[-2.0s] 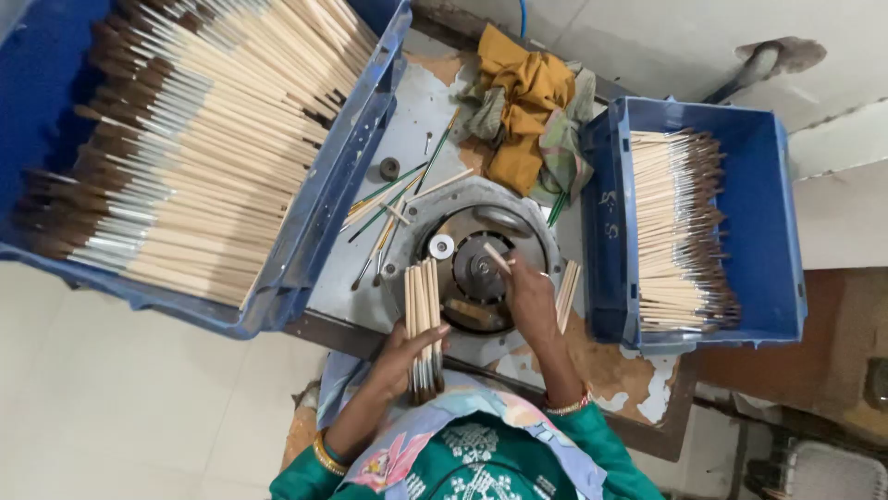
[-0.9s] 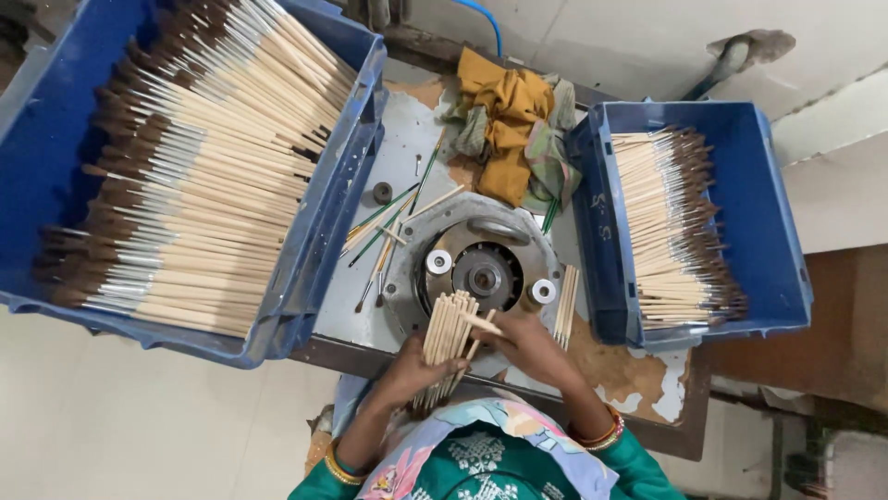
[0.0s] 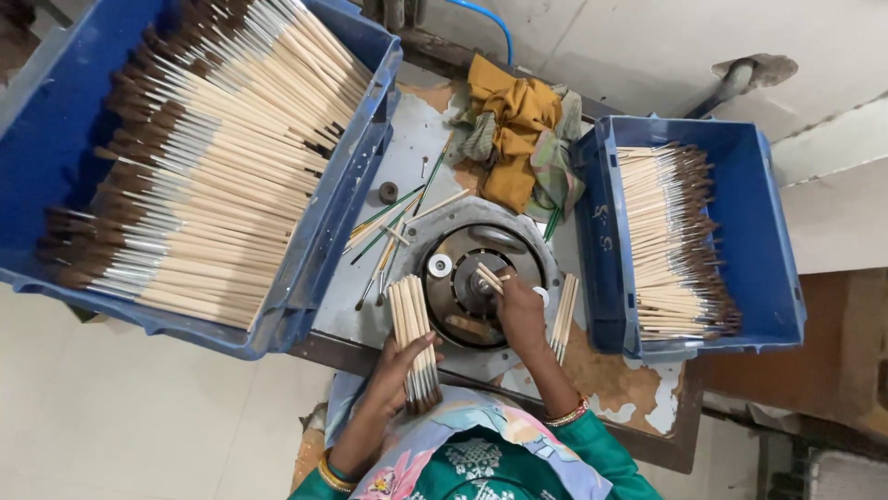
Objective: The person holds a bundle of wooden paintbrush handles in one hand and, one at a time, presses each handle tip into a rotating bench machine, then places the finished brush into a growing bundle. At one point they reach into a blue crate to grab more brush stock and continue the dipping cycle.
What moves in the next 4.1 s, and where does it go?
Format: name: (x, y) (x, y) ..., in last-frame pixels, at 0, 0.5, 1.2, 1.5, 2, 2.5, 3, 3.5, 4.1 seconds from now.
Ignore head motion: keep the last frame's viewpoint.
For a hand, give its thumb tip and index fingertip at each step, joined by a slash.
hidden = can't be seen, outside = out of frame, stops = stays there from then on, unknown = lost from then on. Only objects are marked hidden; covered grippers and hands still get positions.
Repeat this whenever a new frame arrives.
small bunch of wooden paintbrushes: (494, 281) (554, 292) (496, 282) (500, 302) (497, 284) (494, 283) (523, 283) (492, 284) (552, 293)
left hand: (426, 336)/(423, 327) (442, 351)/(439, 334) (427, 335)/(422, 322) (439, 359)/(436, 344) (434, 339)/(431, 327) (429, 342)/(428, 334) (435, 334)/(431, 323) (424, 332)/(421, 317) (433, 333)/(428, 325)
right hand: (498, 289)/(500, 277) (532, 295)/(532, 284) (499, 291)/(502, 280) (506, 296)/(500, 292) (506, 291)/(504, 270) (498, 291)/(498, 272) (533, 280)/(537, 274) (495, 290)/(500, 279) (531, 295)/(532, 276)

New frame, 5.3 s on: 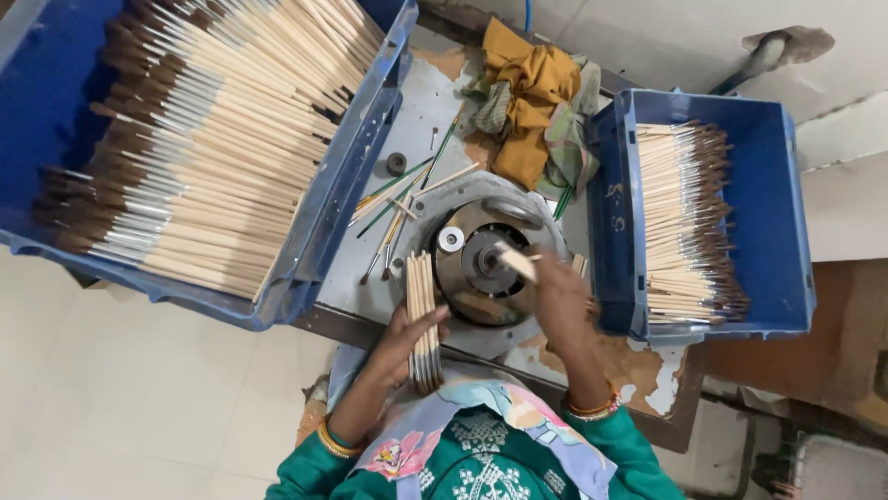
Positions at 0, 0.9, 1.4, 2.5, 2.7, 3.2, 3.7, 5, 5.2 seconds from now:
small bunch of wooden paintbrushes: (522, 265) (481, 302) (507, 261) (503, 261) (501, 258) (475, 305) (504, 261) stops
right hand: (541, 270)/(540, 253) (471, 307)/(484, 298) (514, 269)/(512, 253) (509, 281)/(515, 248) (507, 271)/(513, 249) (472, 312)/(474, 283) (510, 276)/(515, 251) (507, 267)/(511, 249) (502, 266)/(507, 253)

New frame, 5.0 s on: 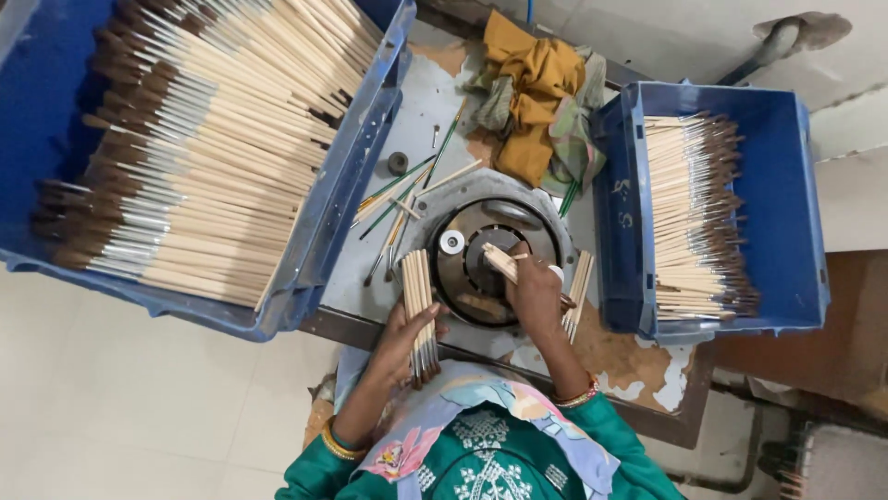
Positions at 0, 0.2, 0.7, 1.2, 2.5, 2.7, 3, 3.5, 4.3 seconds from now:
bundle of wooden paintbrushes: (419, 314) (424, 321) (424, 315) (416, 318) (426, 327) (430, 325) (425, 317) (425, 322) (448, 335)
small bunch of wooden paintbrushes: (505, 265) (504, 267) (563, 283) (506, 268) (504, 268) (508, 297) (555, 275) (507, 273) (532, 308)
left hand: (436, 312)/(435, 298) (435, 317)/(438, 304) (442, 314)/(443, 308) (429, 304)/(427, 294) (438, 320)/(441, 312) (447, 330)/(449, 321) (441, 317)/(441, 305) (438, 313)/(436, 299) (474, 352)/(465, 324)
right hand: (514, 274)/(517, 256) (508, 273)/(513, 260) (542, 282)/(545, 270) (512, 269)/(517, 257) (510, 279)/(514, 263) (502, 287)/(510, 277) (534, 271)/(543, 273) (511, 277)/(516, 262) (509, 302)/(506, 304)

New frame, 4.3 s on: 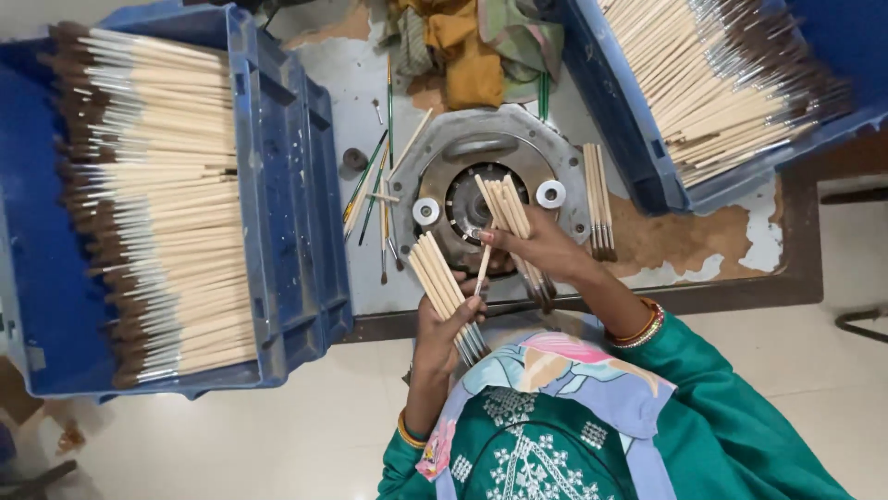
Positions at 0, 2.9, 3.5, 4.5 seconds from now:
thick bundle of wooden paintbrushes: hidden hidden (168, 244) (44, 239)
left hand: (476, 301)/(463, 276) (185, 185)/(173, 149) (184, 247)/(168, 226) outside

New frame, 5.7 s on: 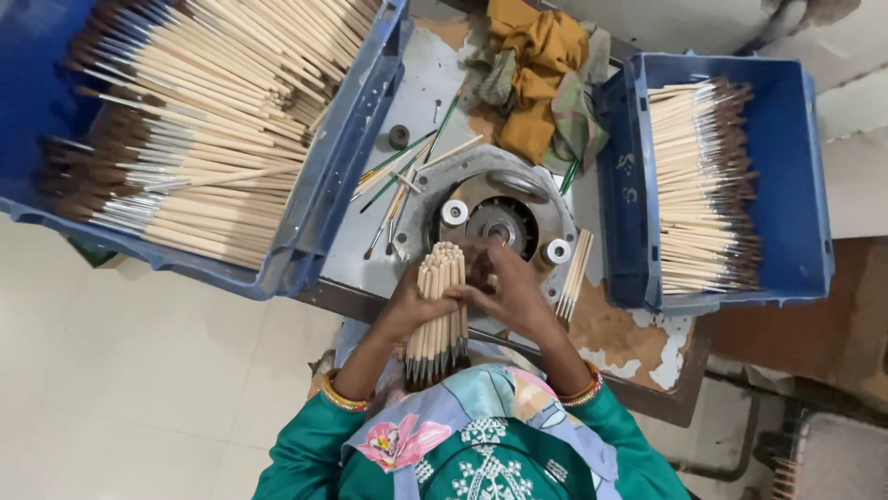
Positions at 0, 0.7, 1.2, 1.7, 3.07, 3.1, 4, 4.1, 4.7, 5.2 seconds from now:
thick bundle of wooden paintbrushes: (438, 312) (418, 305) (418, 307) (432, 308) (415, 290) (417, 300) (424, 293) (422, 292) (420, 305) (422, 297)
small bunch of wooden paintbrushes: hidden hidden hidden (485, 270) (512, 227) (510, 231) (497, 264) (568, 242) (505, 231) (556, 241)
left hand: (458, 305)/(456, 267) (433, 277)/(429, 266) (436, 286)/(430, 271) (458, 295)/(449, 258) (437, 275)/(428, 255) (436, 275)/(430, 257) (455, 285)/(447, 250) (446, 274)/(436, 255) (439, 287)/(431, 274) (448, 285)/(439, 256)
right hand: (454, 285)/(465, 242) (544, 241)/(543, 235) (509, 227)/(519, 228) (484, 285)/(483, 271) (527, 241)/(527, 223) (520, 242)/(519, 218) (493, 285)/(492, 266) (536, 244)/(534, 239) (511, 239)/(514, 228) (540, 240)/(539, 234)

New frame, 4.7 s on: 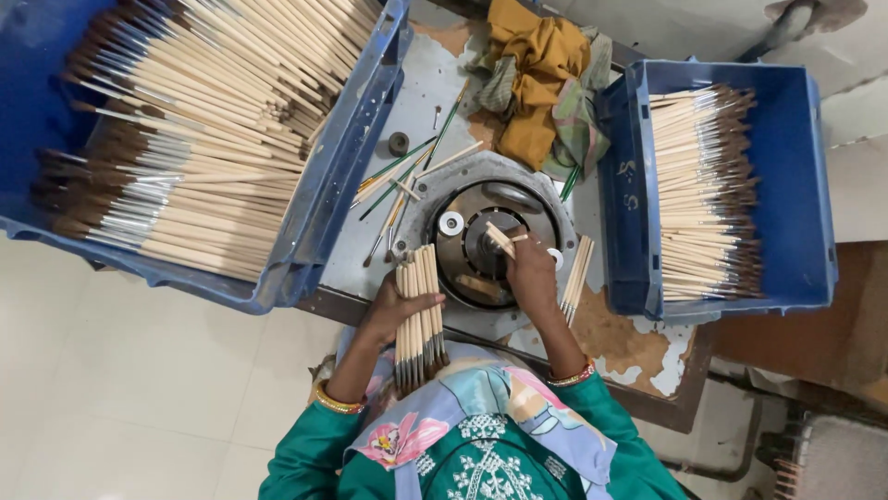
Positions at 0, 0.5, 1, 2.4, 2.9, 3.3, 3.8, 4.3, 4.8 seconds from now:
small bunch of wooden paintbrushes: (505, 243) (556, 256) (506, 244) (535, 254) (505, 253) (503, 241) (561, 256) (502, 244) (491, 282)
left hand: (438, 299)/(430, 285) (447, 299)/(439, 269) (427, 293)/(421, 280) (447, 294)/(438, 266) (435, 276)/(436, 269) (433, 286)/(428, 274) (449, 292)/(439, 269) (436, 290)/(431, 281) (454, 303)/(448, 264)
right hand: (512, 251)/(515, 240) (540, 255)/(540, 249) (512, 251)/(515, 240) (513, 249)/(513, 229) (516, 255)/(513, 241) (507, 250)/(512, 237) (524, 267)/(523, 256) (507, 252)/(517, 230) (487, 297)/(493, 285)

